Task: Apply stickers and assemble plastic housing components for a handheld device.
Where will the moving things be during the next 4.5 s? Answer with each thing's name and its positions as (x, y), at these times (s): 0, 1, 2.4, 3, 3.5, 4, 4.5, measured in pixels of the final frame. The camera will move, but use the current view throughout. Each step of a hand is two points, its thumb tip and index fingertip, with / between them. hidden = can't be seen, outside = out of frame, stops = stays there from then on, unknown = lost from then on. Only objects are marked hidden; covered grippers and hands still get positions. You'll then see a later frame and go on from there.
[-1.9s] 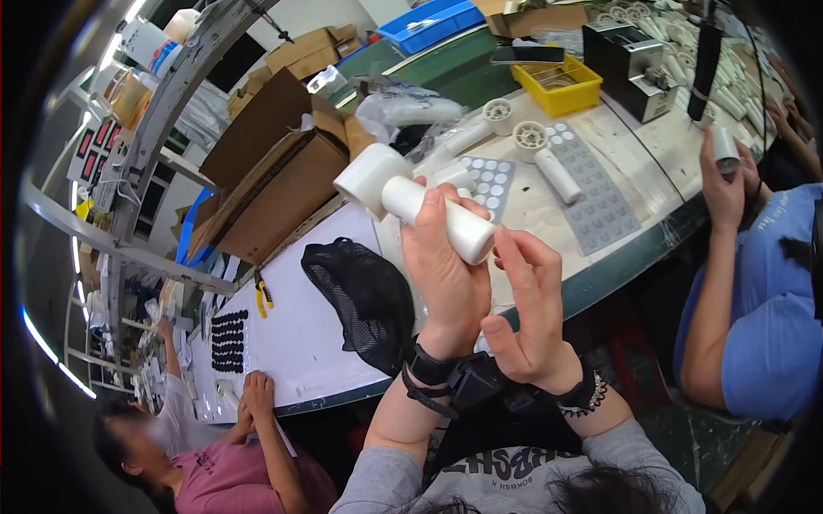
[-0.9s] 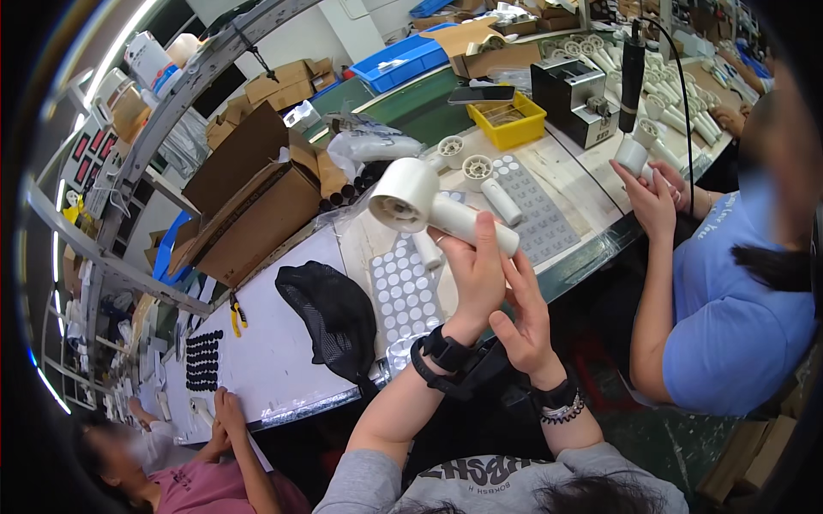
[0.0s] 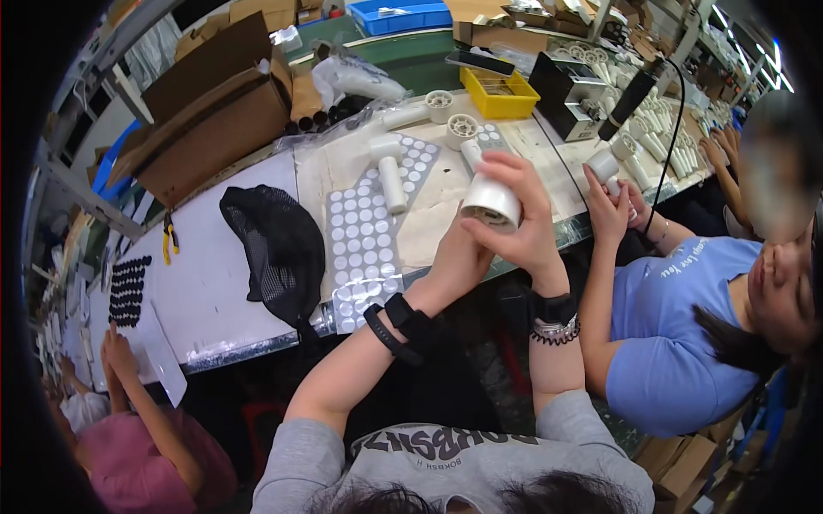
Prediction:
white handheld fan: (490, 206) (458, 233) (459, 246) (456, 243) (492, 220) (528, 217) (511, 219)
left hand: (492, 238)/(500, 209) (383, 250)/(382, 216) (377, 286)/(379, 272) stops
right hand: (468, 224)/(487, 163) (447, 258)/(445, 213) (449, 265)/(441, 220) (459, 256)/(442, 223) (479, 251)/(460, 213) (498, 247)/(481, 210) (485, 252)/(477, 205)

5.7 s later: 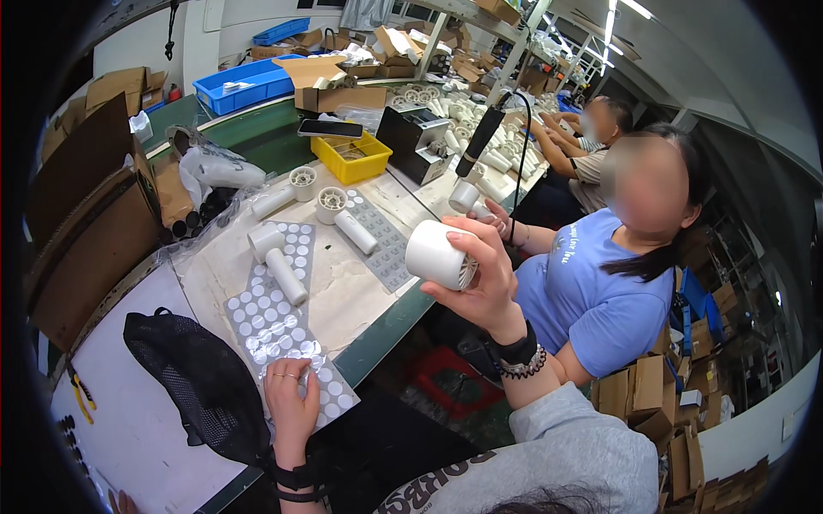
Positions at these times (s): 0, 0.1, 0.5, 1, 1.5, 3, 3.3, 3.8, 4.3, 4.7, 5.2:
white handheld fan: (441, 254) (445, 254) (458, 258) (503, 231) (531, 236) (493, 262) (477, 262) (366, 312) (372, 316) (373, 323) (411, 334)
right hand: (421, 285)/(453, 232) (421, 287)/(457, 232) (436, 291)/(479, 230) (547, 241)/(560, 198) (588, 264)/(579, 210) (528, 224)/(483, 214) (518, 227)/(478, 216) (381, 323)/(398, 274) (350, 359)/(361, 291) (336, 354)/(338, 293) (342, 377)/(336, 345)

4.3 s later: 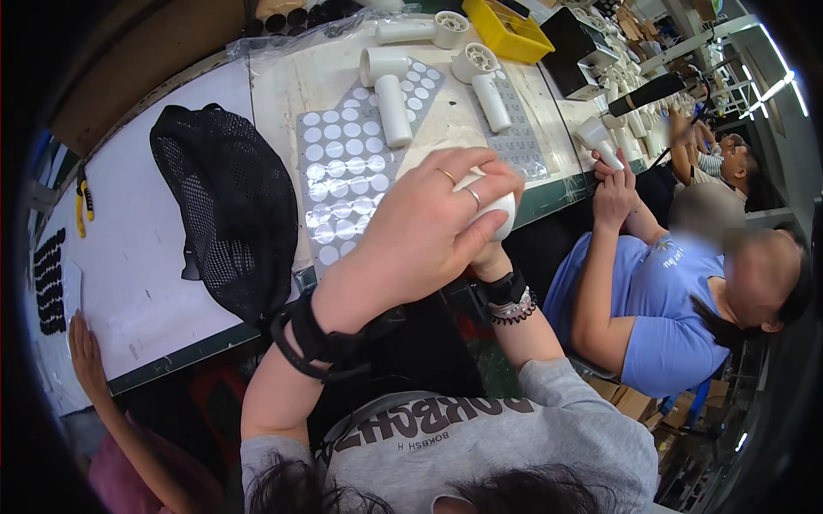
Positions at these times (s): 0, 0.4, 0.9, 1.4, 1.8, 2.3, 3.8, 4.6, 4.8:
white handheld fan: (492, 206) (481, 214) (519, 249) (472, 214) (511, 166) (489, 177) (515, 213) (487, 196) (480, 197)
left hand: (489, 220)/(505, 186) (484, 210)/(505, 187) (554, 252)/(579, 214) (497, 225)/(509, 176) (441, 206)/(437, 170) (467, 248)/(447, 201) (444, 287)/(425, 236) (465, 293)/(452, 262) (446, 277)/(448, 263)
right hand: (432, 242)/(481, 169) (410, 227)/(449, 159) (402, 256)/(415, 217) (421, 221)/(428, 203) (517, 135)/(512, 154) (500, 137)/(493, 159) (556, 180)/(520, 195) (529, 163)/(482, 168) (521, 159)/(479, 171)

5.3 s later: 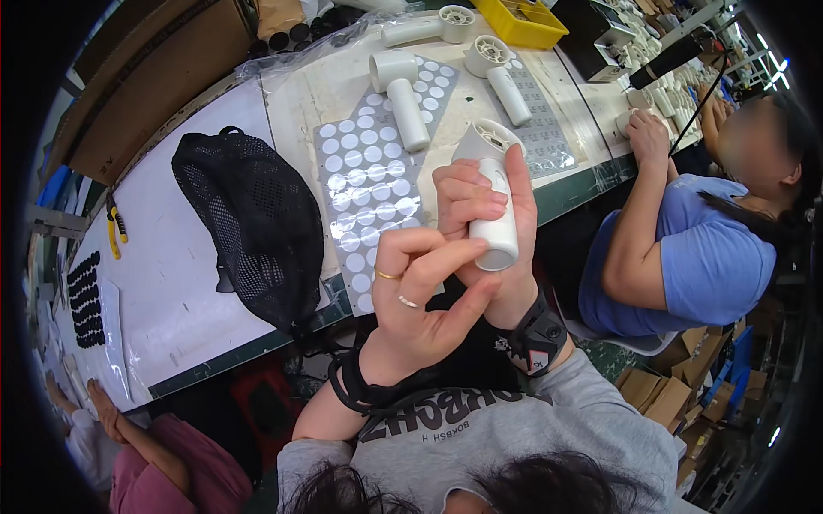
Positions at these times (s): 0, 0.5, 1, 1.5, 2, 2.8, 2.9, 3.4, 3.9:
white handheld fan: (491, 195) (479, 203) (465, 216) (522, 227) (474, 258) (399, 231) (396, 233) (419, 223) (427, 205)
left hand: (491, 279)/(471, 246) (493, 257)/(484, 249) (430, 254)/(415, 217) (483, 310)/(494, 295) (477, 355)/(460, 301) (458, 311)/(440, 263) (455, 305)/(437, 257) (464, 295)/(450, 256) (470, 270)/(452, 228)
right hand: (523, 147)/(493, 170) (504, 158)/(474, 184) (490, 164)/(459, 191) (576, 196)/(505, 210) (539, 286)/(433, 282) (396, 287)/(405, 226) (394, 286)/(409, 226) (413, 260)/(424, 221) (423, 230)/(409, 202)

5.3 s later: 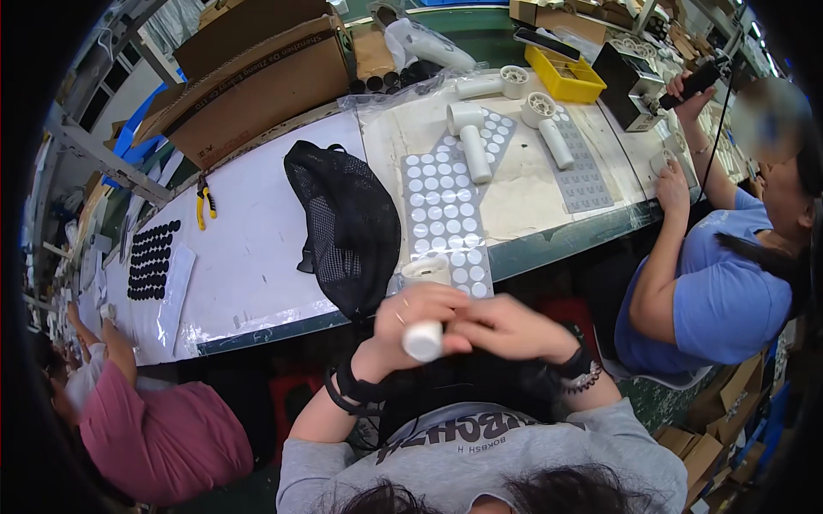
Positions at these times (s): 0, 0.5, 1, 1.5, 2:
white handheld fan: (424, 306) (424, 273) (431, 264) (417, 195) (416, 235)
white handheld fan: (471, 139) (478, 121) (480, 113) stops
sheet of round white stickers: (444, 222) (444, 222) (447, 212) (418, 210) (470, 223)
left hand: (470, 338)/(460, 318) (463, 270)/(446, 273) (460, 260)/(448, 260) (449, 184)/(435, 149) (458, 199)/(457, 205)
right hand: (464, 317)/(454, 316) (467, 178)/(470, 145) (469, 174)/(473, 149) (481, 173)/(474, 133) (504, 205)/(492, 165)

